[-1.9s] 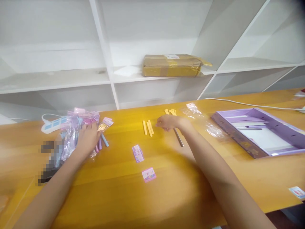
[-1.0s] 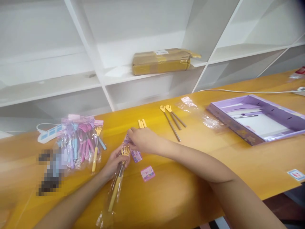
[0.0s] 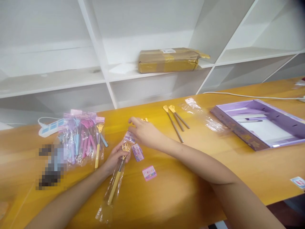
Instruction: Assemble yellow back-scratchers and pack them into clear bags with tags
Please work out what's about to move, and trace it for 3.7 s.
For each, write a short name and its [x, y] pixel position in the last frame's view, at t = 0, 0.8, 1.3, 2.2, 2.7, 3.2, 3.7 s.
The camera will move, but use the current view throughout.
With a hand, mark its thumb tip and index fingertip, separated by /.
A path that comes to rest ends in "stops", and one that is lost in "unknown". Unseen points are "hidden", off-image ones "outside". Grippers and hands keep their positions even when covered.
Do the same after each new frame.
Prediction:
yellow back-scratcher claw with metal shaft: [125, 153] [123, 153] [134, 140] [136, 139] [131, 136] [132, 150] [133, 149]
yellow handle sleeve: [114, 188] [113, 188] [127, 166] [128, 161] [127, 158] hidden hidden
clear plastic bag: [115, 180] [115, 175] [135, 126] [197, 88] [200, 120] stops
pink paper tag with white back: [130, 137] [139, 144] [146, 151] stops
left hand: [129, 151]/[131, 144] [126, 151]/[126, 149] [130, 158]/[136, 158] [132, 157]/[135, 161] [131, 152]/[134, 158] [132, 160]/[128, 165] [129, 159]/[127, 164]
right hand: [133, 133]/[133, 133] [136, 147]/[140, 145] [141, 107]/[144, 115] [207, 90]/[206, 90] [178, 92]/[177, 94] [121, 155]/[132, 159] [124, 154]/[135, 160]

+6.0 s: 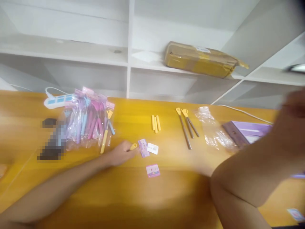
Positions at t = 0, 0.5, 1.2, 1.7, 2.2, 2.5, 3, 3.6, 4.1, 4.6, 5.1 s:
yellow back-scratcher claw with metal shaft: hidden [276, 68] [190, 120] [195, 119] [195, 119] [195, 119] [195, 119] hidden hidden hidden hidden
yellow handle sleeve: [133, 147] [136, 148] [136, 149] [135, 145] [135, 144] [136, 144] [147, 135] [167, 128] stops
pink paper tag with white back: [153, 148] [153, 148] [153, 148] [153, 147] [148, 143] [147, 151] stops
yellow back-scratcher claw with metal shaft: [109, 118] [109, 118] [109, 118] [109, 118] [109, 118] [109, 118] [109, 118] [109, 118] [110, 116] [143, 136] [134, 148]
yellow handle sleeve: [104, 142] [104, 142] [104, 142] [104, 142] [104, 142] [104, 142] [104, 142] [104, 142] [104, 142] [118, 164] [109, 179]
clear plastic bag: [106, 132] [106, 132] [106, 132] [106, 132] [106, 132] [106, 132] [106, 132] [106, 132] [107, 131] [133, 150] [129, 159]
pink paper tag with white back: [111, 106] [111, 106] [111, 106] [111, 106] [111, 106] [111, 106] [111, 106] [111, 106] [111, 104] [153, 121] [147, 128]
left hand: [145, 151]/[129, 154] [146, 152]/[130, 154] [145, 152]/[130, 154] [143, 148]/[131, 154] [143, 148]/[131, 154] [142, 149]/[133, 153] [143, 150]/[138, 153] [134, 134]/[132, 136] [111, 120]/[104, 110] unknown

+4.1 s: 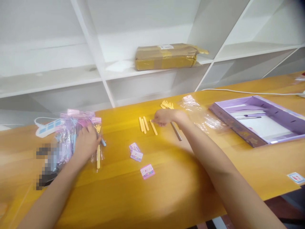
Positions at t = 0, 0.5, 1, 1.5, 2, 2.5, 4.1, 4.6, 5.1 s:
yellow back-scratcher claw with metal shaft: [98, 131] [122, 143] [120, 156] [120, 157] [121, 158] [115, 155] [143, 149] stops
yellow handle sleeve: [98, 157] [102, 175] [101, 192] [99, 193] [98, 192] [106, 194] [126, 173] stops
clear plastic bag: [98, 146] [113, 159] [114, 168] [113, 169] [113, 169] [113, 162] [194, 95] [198, 116] [203, 118]
pink paper tag with white back: [96, 120] [131, 127] [128, 135] [128, 136] [133, 135] [140, 161] stops
right hand: [152, 123]/[160, 127] [134, 132]/[133, 125] [132, 141]/[127, 133] [134, 131]/[131, 132] [137, 128]/[138, 130] [138, 141]/[137, 138] [205, 97]/[203, 101] [188, 106]/[198, 106] [192, 94]/[205, 87]

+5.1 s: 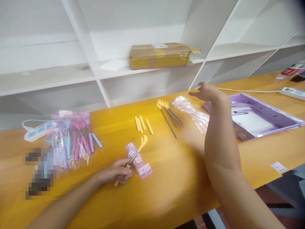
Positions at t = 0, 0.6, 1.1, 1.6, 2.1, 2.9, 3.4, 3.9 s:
yellow back-scratcher claw with metal shaft: [140, 148] [131, 147] [127, 149] [129, 143] [131, 143] [142, 136] [205, 87] [233, 55]
yellow handle sleeve: [122, 176] [125, 170] [124, 169] [122, 167] [122, 167] [123, 169] [121, 187] [126, 180]
left hand: [131, 172]/[136, 172] [133, 175]/[126, 175] [133, 176]/[119, 173] [134, 174]/[119, 169] [133, 176]/[120, 170] [133, 182]/[118, 173] [122, 202]/[115, 187] [124, 197]/[118, 181]
right hand: [186, 93]/[198, 86] [123, 168]/[137, 163] [120, 168]/[130, 172] [123, 163]/[136, 163] [125, 160]/[137, 161] [135, 147]/[149, 142] [185, 75]/[184, 95] [212, 71]/[225, 72]

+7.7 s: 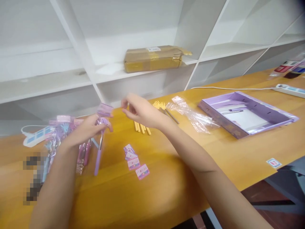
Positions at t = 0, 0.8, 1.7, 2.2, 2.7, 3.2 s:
purple back-scratcher: [101, 144] [107, 158] [97, 154] [139, 112] [166, 106] [141, 132]
clear plastic bag: [101, 140] [106, 156] [98, 150] [149, 92] [175, 78] [162, 71]
purple paper tag: [106, 110] [119, 121] [130, 157] stops
left hand: [111, 127]/[113, 127] [118, 143]/[118, 141] [107, 135]/[115, 128] [130, 141]/[135, 136] [146, 147]/[145, 123] [147, 141]/[144, 145]
right hand: [125, 112]/[124, 112] [120, 113]/[113, 106] [123, 137]/[125, 132] [168, 62]/[161, 75] [188, 48]/[170, 65] [176, 58]/[169, 65]

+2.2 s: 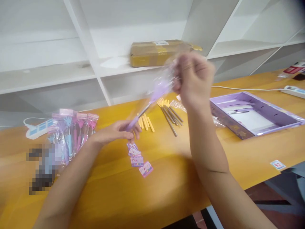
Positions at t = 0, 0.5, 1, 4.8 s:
purple back-scratcher: [147, 107] [176, 102] [146, 128] [149, 125]
clear plastic bag: [160, 86] [190, 71] [180, 61] [195, 110]
left hand: [136, 137]/[141, 132] [151, 143]/[149, 120] [152, 137]/[148, 141] [148, 129]/[149, 136]
right hand: [184, 53]/[173, 68] [210, 37]/[184, 58] [198, 46]/[186, 55] [186, 98]/[193, 95]

